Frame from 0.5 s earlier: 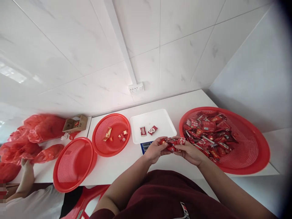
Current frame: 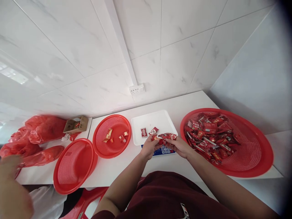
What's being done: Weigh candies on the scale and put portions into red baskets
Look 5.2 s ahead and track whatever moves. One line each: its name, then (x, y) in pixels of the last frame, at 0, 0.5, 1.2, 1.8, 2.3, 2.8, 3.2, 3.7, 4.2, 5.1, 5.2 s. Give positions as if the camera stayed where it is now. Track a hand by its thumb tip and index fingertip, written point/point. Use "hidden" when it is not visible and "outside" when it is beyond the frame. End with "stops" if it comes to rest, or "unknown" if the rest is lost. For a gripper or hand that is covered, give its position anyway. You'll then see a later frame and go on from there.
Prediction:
handful of red candies: (166, 137) (174, 131) hidden hidden hidden hidden hidden hidden hidden hidden hidden
small red candy: (155, 138) (144, 138) (150, 136) (150, 136) (150, 136) (150, 136) (150, 136) (150, 136) (150, 136) (150, 136) hidden
square orange-red packet: hidden hidden hidden (222, 127) (163, 125) (154, 125) stops
white packet with red characters: hidden hidden hidden hidden hidden hidden hidden (208, 135) (213, 132) (167, 146) (159, 138)
left hand: (160, 137)/(158, 135) (148, 137)/(145, 133) (153, 143)/(149, 137) (150, 145)/(147, 141) (150, 143)/(148, 138) (152, 145)/(149, 140) (154, 144)/(151, 139) (154, 146)/(151, 141) (162, 145)/(159, 141) (168, 146)/(166, 146) (158, 139)/(156, 139)
right hand: (164, 139)/(164, 135) (170, 132)/(171, 129) (214, 136)/(212, 129) (218, 129)/(221, 128) (177, 123)/(174, 120) (214, 136)/(210, 134) (207, 125)/(210, 121) (213, 139)/(209, 135) (220, 135)/(214, 131) (173, 150)/(171, 151) (179, 146)/(176, 145)

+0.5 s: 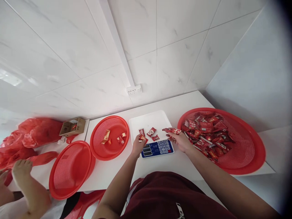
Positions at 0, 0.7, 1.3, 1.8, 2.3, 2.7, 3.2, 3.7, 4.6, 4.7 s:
small red candy: (142, 139) (148, 136) (148, 136) (148, 136) (148, 136) (148, 136) (148, 136) (148, 136) (148, 136) hidden
square orange-red packet: hidden hidden (218, 126) (161, 125) (152, 126) stops
white packet with red characters: hidden hidden hidden hidden hidden hidden (205, 135) (209, 131) (165, 147) (157, 139)
left hand: (147, 138)/(143, 134) (151, 143)/(148, 138) (149, 146)/(146, 141) (149, 144)/(146, 139) (150, 145)/(147, 141) (152, 144)/(150, 140) (152, 146)/(149, 141) (161, 146)/(158, 141) (166, 147)/(164, 146) (156, 140)/(155, 140)
right hand: (168, 133)/(169, 129) (211, 136)/(209, 128) (214, 128)/(217, 127) (175, 123)/(172, 121) (211, 135)/(207, 133) (204, 124)/(207, 121) (209, 138)/(206, 135) (216, 134)/(211, 131) (172, 150)/(169, 151) (177, 146)/(174, 145)

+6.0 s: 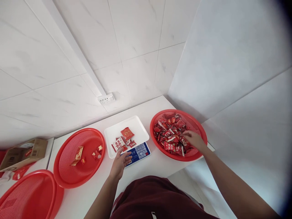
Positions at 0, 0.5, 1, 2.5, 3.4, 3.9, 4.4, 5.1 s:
red and silver candy packets: hidden hidden hidden (183, 133) (146, 167) (168, 144) (186, 143) (176, 141)
small red wrapped candy: hidden hidden hidden hidden (134, 155) (122, 147) hidden hidden
left hand: (127, 152)/(124, 148) (129, 153)/(128, 149) (130, 153)/(129, 151) (132, 154)/(131, 153) (136, 154)/(138, 154) (126, 145)/(126, 144) (128, 151)/(129, 147) (120, 149)/(117, 140)
right hand: (184, 137)/(181, 136) (173, 154)/(163, 149) (174, 148)/(172, 144) (179, 134)/(180, 130) (143, 165)/(139, 153) (166, 143)/(167, 140) (181, 142)/(185, 138) (175, 143)/(176, 137)

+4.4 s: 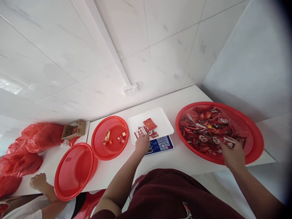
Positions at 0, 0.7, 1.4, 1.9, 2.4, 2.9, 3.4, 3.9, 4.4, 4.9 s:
red plastic basket: (75, 171) (75, 171) (75, 171) (75, 171) (75, 171) (75, 171) (98, 149) (109, 149) stops
white packet with red characters: (141, 131) (142, 130) (140, 134) (140, 134) (140, 134) (140, 134) (140, 134) (140, 134) (143, 131) (126, 135)
red and silver candy packets: (224, 142) (209, 138) (207, 139) (206, 140) (205, 141) (204, 142) (203, 144) (203, 144) hidden hidden
left hand: (150, 140)/(151, 136) (142, 137)/(140, 129) (142, 138)/(136, 133) (139, 142)/(138, 137) unknown
right hand: (217, 140)/(223, 137) (208, 140)/(210, 134) unknown

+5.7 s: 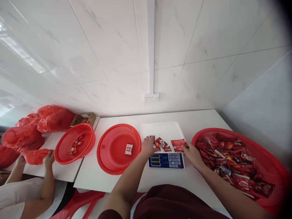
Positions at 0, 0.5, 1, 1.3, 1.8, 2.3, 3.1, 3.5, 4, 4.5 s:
square orange-red packet: (178, 145) (166, 140) (164, 137) (147, 131) (113, 152) stops
bunch of small red candies: (159, 144) (158, 141) (156, 138) (138, 133) (120, 149) stops
oblong red packet: hidden hidden hidden hidden hidden hidden hidden hidden (195, 150) (175, 158)
left hand: (158, 150)/(154, 136) (161, 150)/(156, 137) (162, 145)/(158, 135) (142, 140)/(138, 130) (144, 149)/(144, 143) (152, 145)/(156, 142) (139, 151)/(135, 145) (148, 152)/(145, 146) (163, 156)/(161, 150) (181, 161)/(176, 154)
right hand: (181, 145)/(180, 143) (165, 144)/(164, 142) (164, 140)/(163, 138) (147, 137)/(145, 133) (173, 148)/(170, 143) (226, 171)/(223, 163) (229, 158)/(223, 147) (200, 147)/(200, 140) (201, 151)/(195, 150) (185, 153)/(181, 158)

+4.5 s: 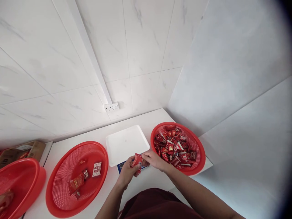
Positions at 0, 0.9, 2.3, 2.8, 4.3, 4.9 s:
oblong red packet: (139, 161) (118, 152) stops
red and yellow candies: hidden hidden hidden (151, 146) (125, 147) (125, 147)
left hand: (140, 163)/(137, 157) (125, 169)/(124, 167) (129, 172)/(128, 168) (134, 172)/(133, 168) (131, 174)/(130, 170) (131, 175)/(130, 171)
right hand: (142, 153)/(141, 159) (168, 152)/(167, 152) (168, 155)/(168, 152) (149, 146)/(150, 143) (180, 150)/(182, 145) (178, 146)/(177, 144)

